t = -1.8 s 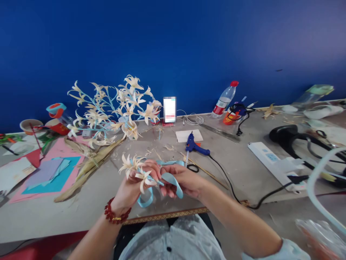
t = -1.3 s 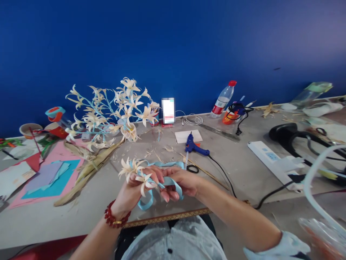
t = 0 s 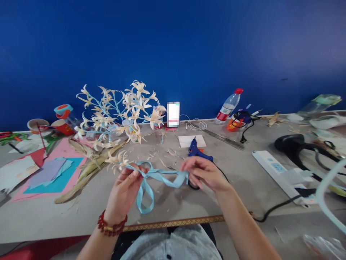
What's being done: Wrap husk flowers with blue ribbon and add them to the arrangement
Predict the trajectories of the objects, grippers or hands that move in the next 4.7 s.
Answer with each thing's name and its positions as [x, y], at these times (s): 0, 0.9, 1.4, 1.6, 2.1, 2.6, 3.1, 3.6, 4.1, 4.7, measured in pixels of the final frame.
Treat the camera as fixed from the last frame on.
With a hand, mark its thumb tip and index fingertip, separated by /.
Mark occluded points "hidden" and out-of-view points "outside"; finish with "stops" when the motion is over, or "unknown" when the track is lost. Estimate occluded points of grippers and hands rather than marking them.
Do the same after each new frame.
husk flower sprig with blue stem: [122, 162] [133, 164] [140, 163] [143, 164] [146, 163] [145, 172] [144, 179] [150, 171] [153, 171] [148, 182]
light blue ribbon: [164, 178] [156, 175] [162, 180] [164, 175] [161, 177] [167, 182] [171, 185] [174, 186] [179, 188] [179, 196]
left hand: [138, 170]/[138, 168] [148, 169]/[147, 169] [155, 169]/[151, 170] [157, 169]/[154, 172] [161, 169]/[159, 173] [163, 175]/[161, 173] [163, 180]/[163, 179] [166, 178]/[166, 174] [170, 183]/[169, 181] [166, 196]/[157, 186]
right hand: [189, 171]/[186, 172] [165, 181]/[162, 172] [169, 191]/[164, 186] [174, 181]/[166, 177] [167, 179]/[164, 181] [172, 182]/[168, 187] [179, 183]/[175, 189] [179, 182]/[178, 186] [175, 185]/[181, 183] [173, 194]/[175, 189]

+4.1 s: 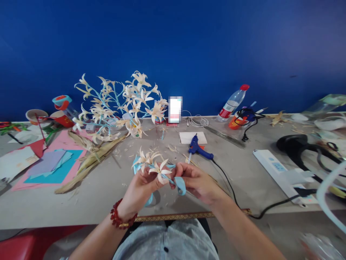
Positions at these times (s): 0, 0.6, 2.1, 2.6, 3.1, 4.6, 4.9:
husk flower sprig with blue stem: [154, 166] [147, 177] [145, 156] [144, 156] [142, 160] [146, 153] [148, 153]
light blue ribbon: [179, 184] [179, 192] [168, 183] [163, 183] [160, 182] [159, 177] [158, 177]
left hand: [171, 178]/[170, 177] [166, 191]/[157, 181] [162, 173]/[160, 169] [159, 171]/[160, 169] [160, 170]/[160, 170] [158, 165]/[157, 166] [160, 167]/[159, 169]
right hand: [175, 181]/[181, 179] [173, 189]/[175, 184] [168, 176]/[173, 177] [164, 174]/[169, 176] [168, 176]/[164, 180] [181, 146]/[180, 147] [163, 134]/[165, 136]

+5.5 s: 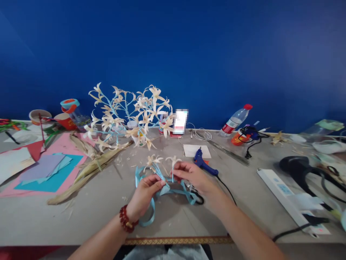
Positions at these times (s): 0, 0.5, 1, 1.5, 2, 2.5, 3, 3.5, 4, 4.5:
single husk flower: [174, 162] [169, 170] [170, 168] [166, 169] [164, 168] [163, 167] [160, 166] hidden hidden hidden
left hand: [166, 181]/[164, 184] [166, 182]/[164, 185] [167, 181]/[165, 185] [165, 180]/[163, 183] [166, 179]/[163, 183] [165, 178]/[162, 181] [164, 178]/[161, 181] [163, 177]/[159, 179] stops
right hand: [172, 170]/[174, 172] [169, 180]/[170, 180] [170, 178]/[172, 176] [166, 180]/[169, 182] [168, 183]/[167, 181] [170, 185]/[165, 183] [169, 183]/[166, 184] [167, 183]/[165, 181] stops

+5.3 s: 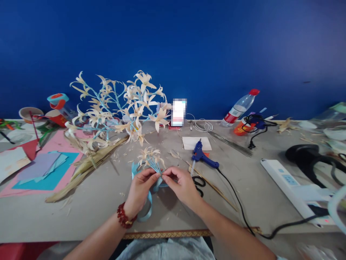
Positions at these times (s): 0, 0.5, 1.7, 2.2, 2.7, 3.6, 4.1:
blue hot glue gun: [201, 155] [201, 155] [199, 155] [214, 145] [193, 188] hidden hidden
right hand: [163, 176]/[163, 179] [164, 176]/[162, 180] [207, 164]/[202, 152] [210, 148]/[208, 150] [190, 196]/[186, 196] unknown

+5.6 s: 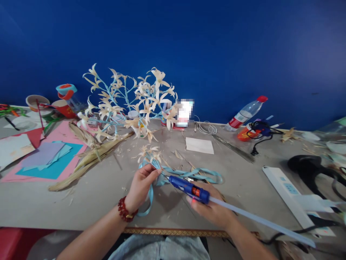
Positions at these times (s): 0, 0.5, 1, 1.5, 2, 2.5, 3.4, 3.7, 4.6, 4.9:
light blue ribbon: [162, 180] [162, 180] [161, 180] [161, 179] [161, 179] [161, 180] [172, 178] [169, 180] [149, 204] [149, 200]
blue hot glue gun: hidden [190, 190] [189, 190] [189, 190] [190, 190] [199, 172] [208, 153] [210, 153] stops
left hand: [161, 169]/[162, 172] [161, 169]/[162, 170] [160, 169]/[161, 170] [161, 168]/[161, 169] [160, 168]/[161, 171] [161, 169]/[161, 171] [164, 172]/[163, 173] [162, 172]/[161, 173] [159, 174]/[155, 174] [160, 173]/[156, 175]

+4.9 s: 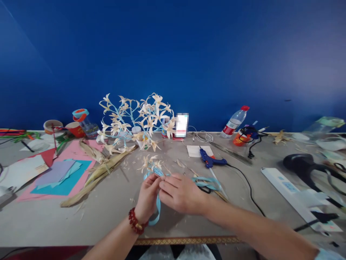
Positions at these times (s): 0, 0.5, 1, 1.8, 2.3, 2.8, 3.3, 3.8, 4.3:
husk flower sprig with blue stem: [151, 165] [145, 181] [152, 177] [162, 174] [156, 181] [151, 183] [154, 179] [140, 168] [135, 166]
light blue ribbon: [157, 202] [169, 194] [180, 196] [186, 192] [182, 195] [182, 199] [181, 199] [177, 201] [180, 198]
left hand: [164, 177]/[162, 180] [162, 185]/[164, 183] [166, 184]/[170, 185] [174, 191]/[174, 194] [174, 193]/[175, 197] unknown
right hand: [161, 193]/[164, 195] [175, 210]/[170, 208] [185, 196]/[180, 195] [186, 185]/[188, 186] [177, 188]/[180, 189] [173, 191]/[175, 194] [171, 198]/[169, 201] [199, 190]/[186, 203] [187, 231]/[181, 232]

